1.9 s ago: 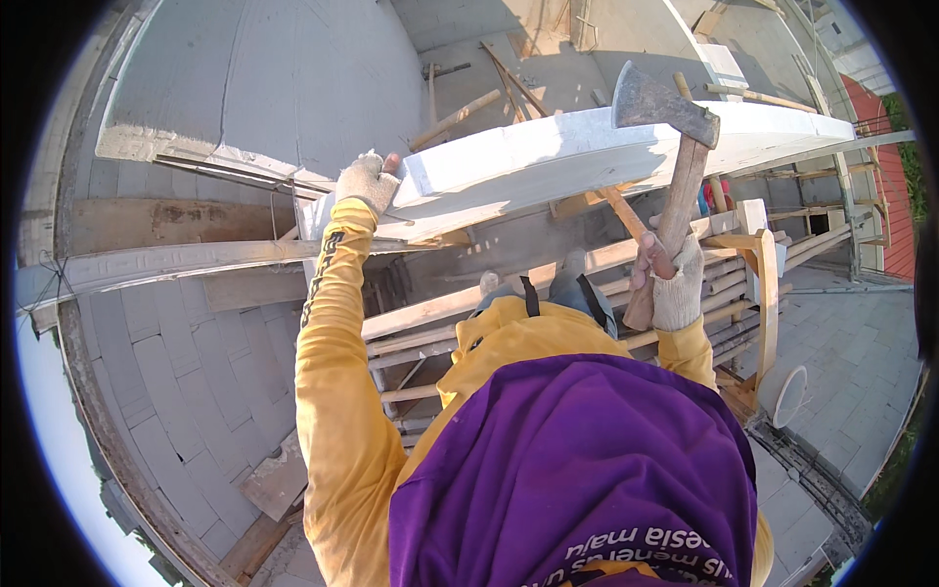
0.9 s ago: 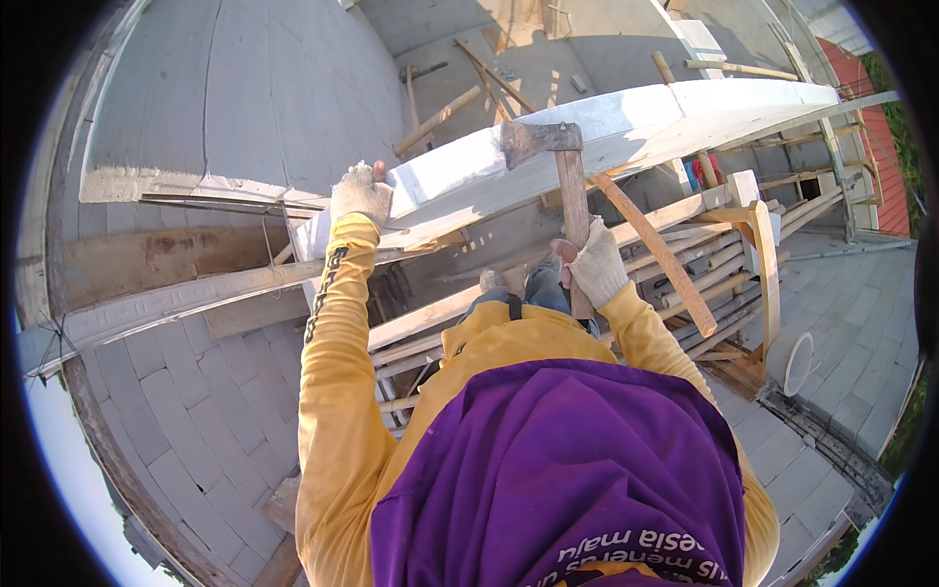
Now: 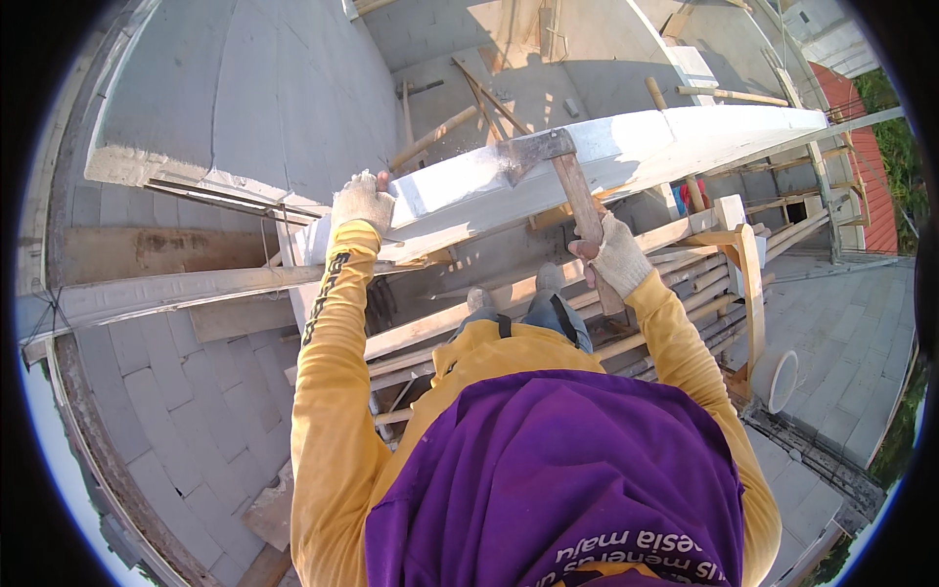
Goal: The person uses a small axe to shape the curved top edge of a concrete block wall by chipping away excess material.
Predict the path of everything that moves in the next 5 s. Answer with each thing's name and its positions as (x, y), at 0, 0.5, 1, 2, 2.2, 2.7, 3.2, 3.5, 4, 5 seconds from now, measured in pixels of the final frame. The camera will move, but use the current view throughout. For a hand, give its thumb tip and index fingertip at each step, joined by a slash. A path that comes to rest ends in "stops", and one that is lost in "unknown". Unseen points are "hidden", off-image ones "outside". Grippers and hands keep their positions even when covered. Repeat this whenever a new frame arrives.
small axe with wooden handle: (578, 191) (595, 165) (601, 155) (577, 208) (600, 205) (569, 217) (585, 202) (571, 197) (588, 174) (585, 208)
right hand: (571, 245)/(582, 232) (588, 215)/(597, 209) (582, 204)/(589, 206) (569, 267)/(578, 252) (570, 258)/(581, 249) (561, 276)/(572, 263) (573, 257)/(582, 245) (566, 245)/(572, 236) (576, 218)/(583, 211) (559, 259)/(569, 247)

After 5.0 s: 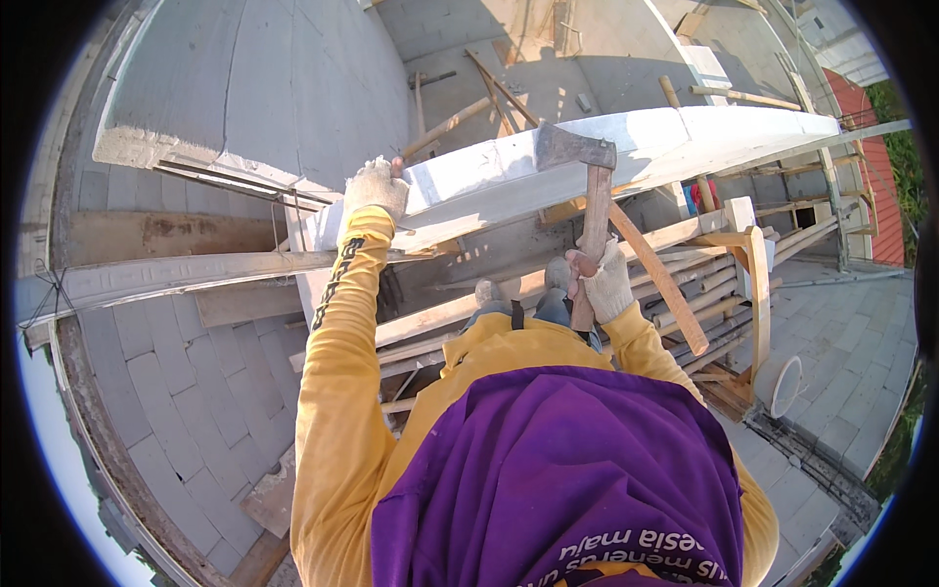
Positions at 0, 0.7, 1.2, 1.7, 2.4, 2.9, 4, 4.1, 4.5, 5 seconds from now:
small axe with wooden handle: (597, 203) (611, 213) (612, 205) (566, 207) (608, 172) (564, 186) (598, 212) (551, 227) (554, 213) (569, 196)
right hand: (570, 253)/(580, 241) (580, 263)/(589, 254) (574, 251)/(585, 247) (557, 251)/(572, 249) (572, 220)/(581, 215) (563, 231)/(574, 226) (558, 263)/(570, 254) (544, 282)/(555, 268) (546, 265)/(559, 262) (557, 249)/(569, 249)

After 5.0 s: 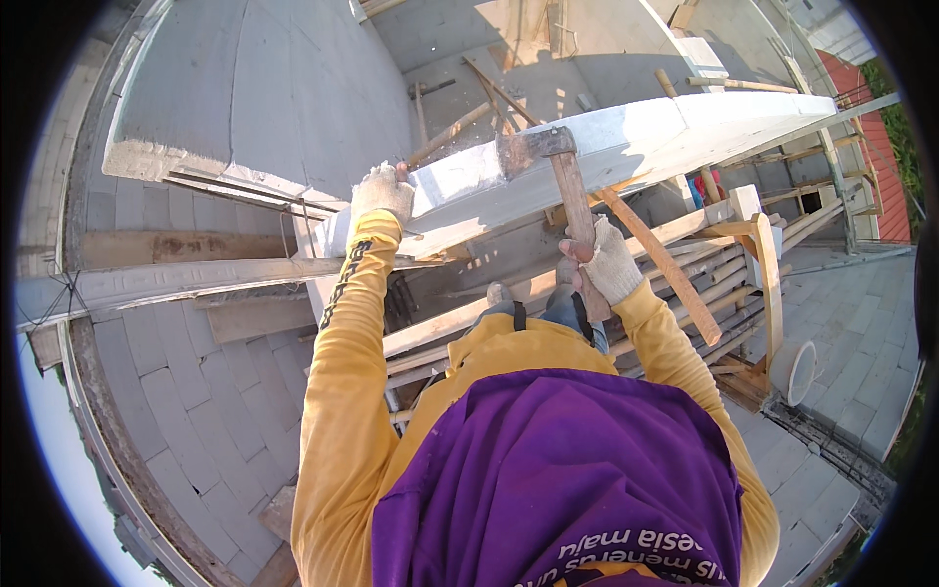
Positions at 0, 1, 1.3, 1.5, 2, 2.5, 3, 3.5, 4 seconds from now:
small axe with wooden handle: (572, 191) (567, 177) (585, 192) (650, 242) (667, 218) (685, 178) (692, 142) (598, 171) (575, 169)
left hand: (400, 166)/(386, 174) (401, 167)/(388, 176) (402, 168)/(387, 175) (409, 169)/(392, 173) (561, 213)/(540, 166) (553, 258)/(511, 244) (559, 385)/(551, 388) (498, 370)/(493, 366) (546, 385)/(549, 386)
right hand: (564, 243)/(575, 243) (560, 220)/(570, 218) (581, 251)/(591, 244) (626, 275)/(639, 265) (660, 248)/(668, 248) (689, 208)/(687, 201) (694, 129)/(675, 135) (595, 181)/(593, 185) (570, 168)/(560, 177)

